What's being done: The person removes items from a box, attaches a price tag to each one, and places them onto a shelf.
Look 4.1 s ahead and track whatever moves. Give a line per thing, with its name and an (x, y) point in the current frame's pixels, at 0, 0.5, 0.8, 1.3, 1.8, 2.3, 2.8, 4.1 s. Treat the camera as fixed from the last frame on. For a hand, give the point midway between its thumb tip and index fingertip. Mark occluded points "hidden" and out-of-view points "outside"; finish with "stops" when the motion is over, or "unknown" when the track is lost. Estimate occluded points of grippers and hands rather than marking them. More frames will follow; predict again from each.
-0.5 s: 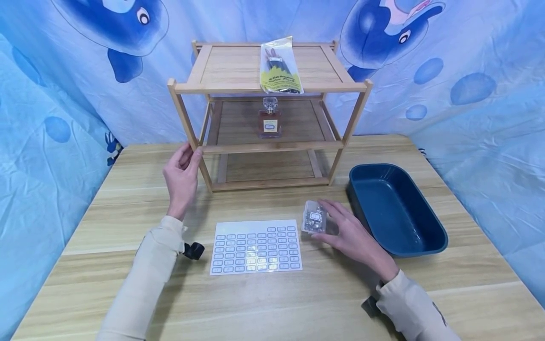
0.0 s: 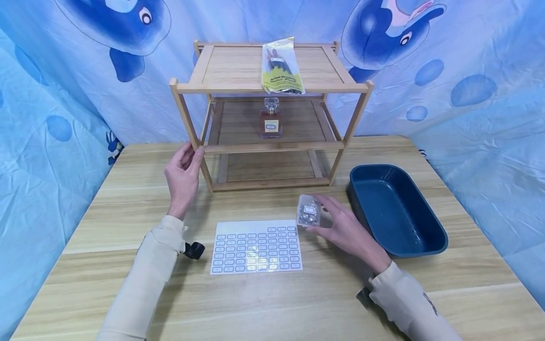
small clear plastic box of metal parts: (308, 211) (299, 200) (295, 194) (290, 184) (283, 178) (278, 170) (276, 167) (270, 164)
right hand: (307, 212) (297, 200) (293, 194) (286, 185) (279, 176) (274, 169) (270, 164) (263, 161)

